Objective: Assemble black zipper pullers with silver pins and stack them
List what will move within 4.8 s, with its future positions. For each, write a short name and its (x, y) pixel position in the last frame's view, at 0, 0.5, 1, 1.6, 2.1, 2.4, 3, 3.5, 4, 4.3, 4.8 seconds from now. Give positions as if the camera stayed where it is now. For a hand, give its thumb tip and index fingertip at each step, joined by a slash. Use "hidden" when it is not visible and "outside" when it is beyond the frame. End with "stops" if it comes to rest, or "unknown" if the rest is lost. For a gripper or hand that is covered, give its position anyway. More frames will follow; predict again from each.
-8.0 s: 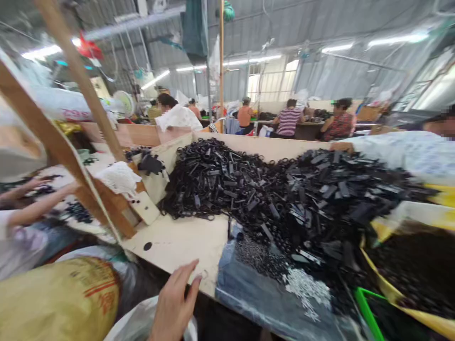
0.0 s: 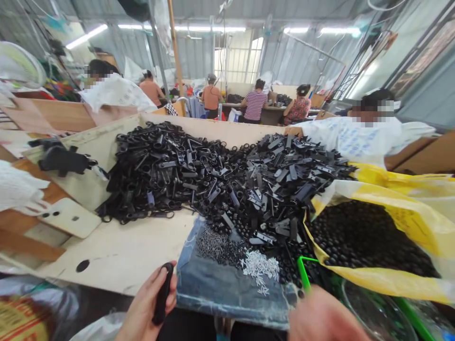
black ring-ended zipper puller: (163, 294) (184, 271) (205, 259) (207, 266) (194, 274) (182, 276) (202, 284) (220, 271) (197, 267) (208, 266) (213, 271)
small silver pin: hidden (231, 266) (214, 260) (229, 261) (227, 260) (219, 265) (229, 274) hidden hidden hidden (226, 271)
left hand: (173, 267)/(176, 264) (194, 264)/(193, 258) (198, 260)/(208, 260) (200, 265)/(212, 263) (188, 272)/(200, 267) (183, 272)/(188, 271) (198, 277)/(208, 279) (210, 268)/(222, 271) (212, 259)/(211, 270) (222, 257)/(222, 271) (228, 263)/(226, 277)
right hand: (272, 273)/(261, 270) (233, 267)/(228, 268) (218, 262)/(216, 266) (231, 260)/(228, 262) (230, 262)/(225, 261) (225, 264)/(219, 264) (232, 271)/(229, 277) (239, 276)/(233, 280) (226, 265)/(221, 270) (226, 265)/(224, 267) (230, 271)/(226, 273)

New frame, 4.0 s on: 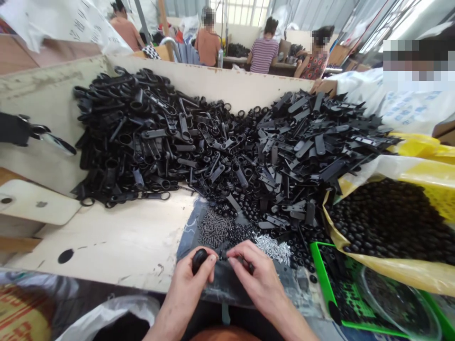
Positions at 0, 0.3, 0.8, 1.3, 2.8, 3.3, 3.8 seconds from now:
black ring-ended zipper puller: (199, 260) (211, 258) (218, 263) (220, 266) (233, 281) (233, 277) (233, 268)
left hand: (217, 252)/(215, 260) (229, 250)/(227, 260) (237, 256)/(233, 267) (246, 267)/(237, 274) (246, 276)/(248, 269) (240, 263)/(238, 263) (238, 278)/(239, 254)
right hand: (232, 256)/(227, 260) (234, 257)/(231, 260) (239, 264)/(235, 267) (249, 274)/(257, 240) (255, 266)/(256, 270) (250, 272)/(251, 275) (244, 269)/(244, 273)

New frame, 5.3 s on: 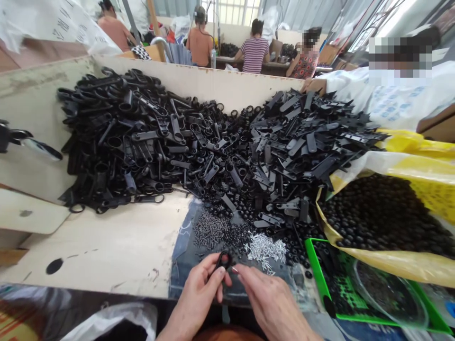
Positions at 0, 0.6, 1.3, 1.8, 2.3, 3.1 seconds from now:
black ring-ended zipper puller: (220, 268) (221, 270) (220, 263) (188, 251) (203, 251) (218, 244)
small silver pin: (234, 270) (227, 270) (223, 266) (249, 262) (241, 261) (225, 258)
left hand: (228, 264)/(229, 259) (227, 265)/(229, 266) (224, 262)/(226, 258) (199, 256)/(194, 243) (213, 237)/(206, 235) (218, 244)/(219, 234)
right hand: (247, 279)/(233, 275) (249, 284)/(232, 271) (236, 278)/(226, 266) (259, 274)/(251, 272) (232, 204)/(234, 199) (226, 257)/(221, 251)

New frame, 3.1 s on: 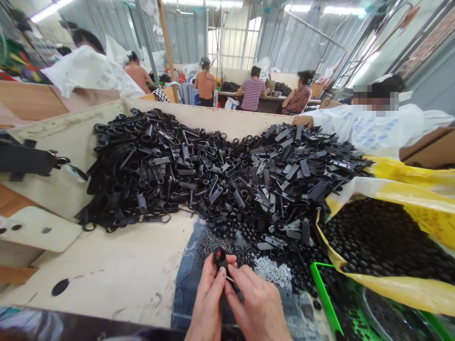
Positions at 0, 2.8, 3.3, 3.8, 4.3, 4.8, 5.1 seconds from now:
black ring-ended zipper puller: (223, 265) hidden hidden (124, 264) (133, 275) (127, 264) (127, 264)
small silver pin: (230, 279) hidden hidden hidden hidden hidden (228, 201)
right hand: (231, 277)/(226, 272) (212, 210)/(219, 206) (225, 158)/(227, 152) (227, 167)/(228, 160) (236, 189)/(218, 191) (242, 196)/(220, 204) (243, 195)/(216, 199)

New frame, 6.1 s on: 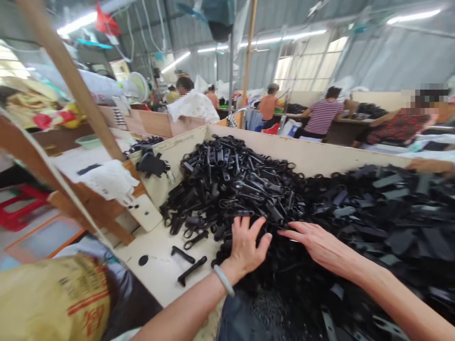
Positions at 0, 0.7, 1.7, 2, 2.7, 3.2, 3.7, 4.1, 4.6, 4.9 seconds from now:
heap of black ring-ended pullers: (231, 194) (225, 207) (236, 201) (235, 198) (236, 200) (242, 205) stops
black ring-ended zipper puller: hidden hidden hidden hidden (212, 268) (212, 268) (212, 268) (213, 264) (225, 280) hidden
left hand: (265, 235)/(263, 219) (235, 232)/(259, 222) (226, 229)/(228, 206) (241, 234)/(237, 208) (226, 229)/(235, 217) (186, 279)/(190, 274) (183, 270)/(187, 261) (212, 281)/(217, 270) (221, 301)/(234, 295) (224, 291)/(231, 289)
right hand: (304, 237)/(275, 233) (228, 288)/(224, 306) (209, 293)/(201, 285) (231, 298)/(230, 300) (248, 291)/(235, 296) outside/(255, 336) outside/(251, 324) (279, 335)/(261, 318) (322, 303)/(307, 278) outside

